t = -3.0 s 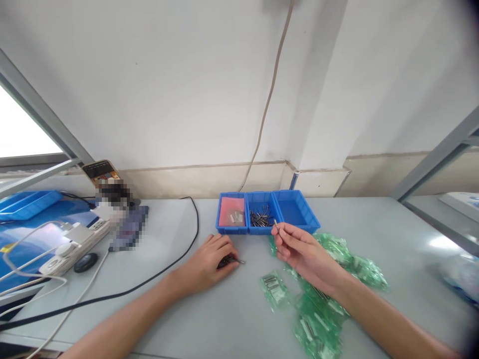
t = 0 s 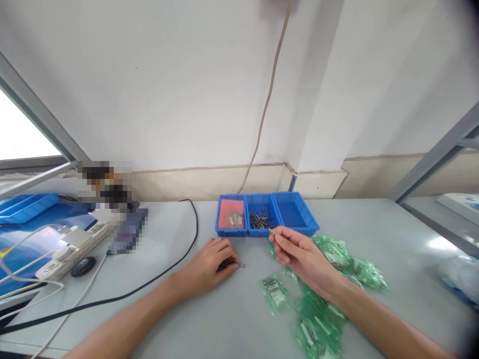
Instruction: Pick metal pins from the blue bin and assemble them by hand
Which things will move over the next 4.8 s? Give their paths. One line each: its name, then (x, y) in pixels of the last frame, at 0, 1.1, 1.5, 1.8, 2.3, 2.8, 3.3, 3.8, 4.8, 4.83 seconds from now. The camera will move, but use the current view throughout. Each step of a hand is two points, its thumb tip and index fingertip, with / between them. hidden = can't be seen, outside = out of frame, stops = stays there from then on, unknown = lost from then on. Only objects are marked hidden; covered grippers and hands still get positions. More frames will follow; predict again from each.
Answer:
small metal pin: (271, 230) (270, 233) (269, 232) (269, 231) (270, 232) (278, 229) (266, 242) (274, 224) hidden hidden
right hand: (276, 234)/(272, 240) (276, 235)/(272, 244) (274, 236)/(272, 241) (275, 236)/(272, 239) (274, 235)/(272, 245) (278, 231)/(276, 235) (270, 242)/(271, 245) (280, 226)/(278, 228) (255, 268)/(254, 272) (254, 269)/(254, 272)

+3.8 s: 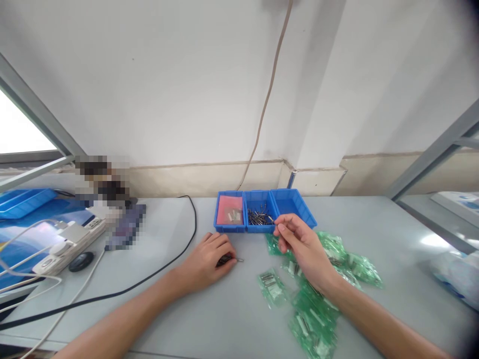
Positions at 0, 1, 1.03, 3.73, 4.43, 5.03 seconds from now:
small metal pin: (239, 259) (246, 261) (246, 260) (275, 236) (287, 221) (268, 229)
left hand: (234, 258)/(233, 260) (240, 258)/(237, 260) (240, 259)/(237, 261) (315, 357)/(317, 347) (235, 257)/(234, 255) (237, 250)/(239, 254)
right hand: (278, 222)/(276, 224) (252, 263)/(252, 267) (252, 264)/(252, 267) (281, 235)/(288, 245) (290, 215)/(289, 223) (271, 233)/(268, 230)

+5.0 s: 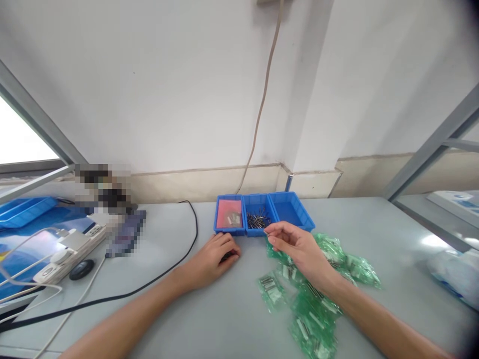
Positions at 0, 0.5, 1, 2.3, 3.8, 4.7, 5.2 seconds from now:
small metal pin: (266, 232) (269, 231) (273, 226) (271, 233) (265, 235) (276, 224) (264, 235)
right hand: (269, 236)/(266, 233) (273, 229)/(270, 233) (278, 226)/(273, 227) (277, 226)/(269, 231) (269, 238)/(271, 240) (275, 227)/(277, 236) (270, 239)/(271, 241)

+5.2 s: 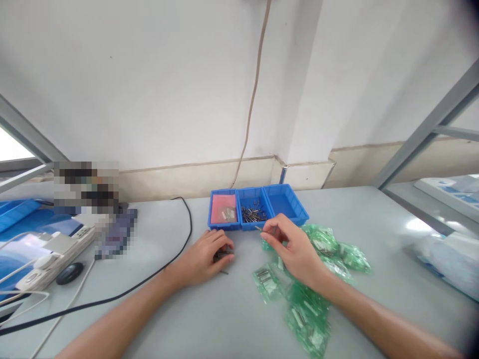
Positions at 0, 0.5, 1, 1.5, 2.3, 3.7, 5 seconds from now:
small metal pin: (259, 228) (263, 225) (267, 220) (258, 224) (266, 223) (263, 224) (258, 232)
left hand: (232, 256)/(232, 252) (240, 286)/(235, 254) (239, 272)/(234, 254) (239, 274)/(234, 254) (237, 266)/(232, 255) (233, 258)/(233, 257) (233, 258)/(233, 258)
right hand: (264, 233)/(266, 234) (266, 227)/(263, 233) (269, 225)/(267, 229) (267, 228)/(264, 228) (269, 223)/(267, 233) (266, 226)/(263, 237) (262, 232)/(263, 241)

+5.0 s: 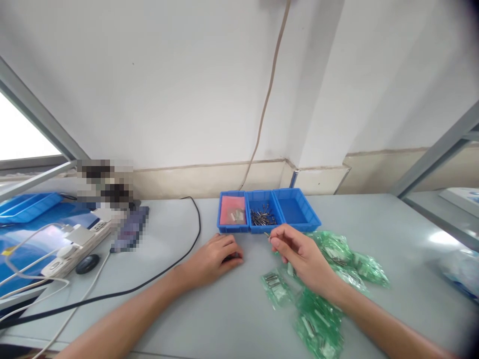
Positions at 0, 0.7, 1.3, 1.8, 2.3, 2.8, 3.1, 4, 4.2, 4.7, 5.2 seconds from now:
small metal pin: (268, 235) (269, 238) (272, 227) (278, 218) (275, 222) hidden hidden hidden hidden hidden hidden
small metal pin: hidden hidden hidden hidden hidden (250, 256) (249, 258) (238, 273) (239, 267) (255, 250) (256, 254)
left hand: (242, 260)/(241, 260) (243, 261)/(241, 261) (242, 262)/(241, 261) (242, 261)/(239, 262) (243, 263)/(240, 264) (243, 261)/(252, 256) (242, 258)/(241, 258) (239, 255)/(239, 257) (238, 254)/(238, 256) (238, 254)/(234, 249) (237, 254)/(225, 246)
right hand: (273, 236)/(273, 245) (271, 239)/(272, 244) (277, 227)/(277, 228) (284, 221)/(284, 223) (280, 224)/(280, 225) (277, 230)/(271, 229) (267, 245)/(261, 249) (259, 286)/(240, 278) (259, 281)/(241, 273) (264, 257)/(258, 259) (264, 251)/(265, 257)

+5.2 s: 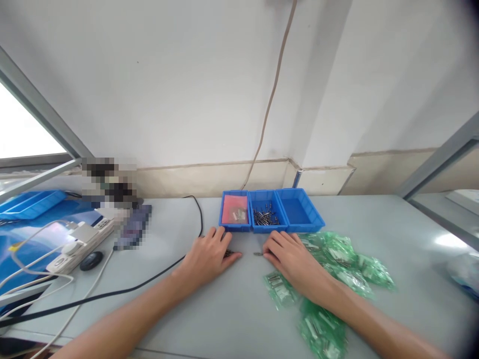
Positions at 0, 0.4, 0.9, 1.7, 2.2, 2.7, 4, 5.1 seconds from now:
small metal pin: (259, 254) (263, 239) (269, 232) (276, 229) (276, 229) (278, 227) (273, 230) (277, 228)
left hand: (239, 253)/(228, 245) (239, 252)/(231, 249) (248, 256)/(241, 255) (248, 257)/(246, 256) stops
right hand: (267, 251)/(268, 257) (274, 241)/(271, 247) (278, 235)/(270, 237) (279, 230)/(278, 235) (280, 229)/(278, 232) (283, 226)/(280, 231) (278, 229)/(274, 236) (278, 229)/(277, 239)

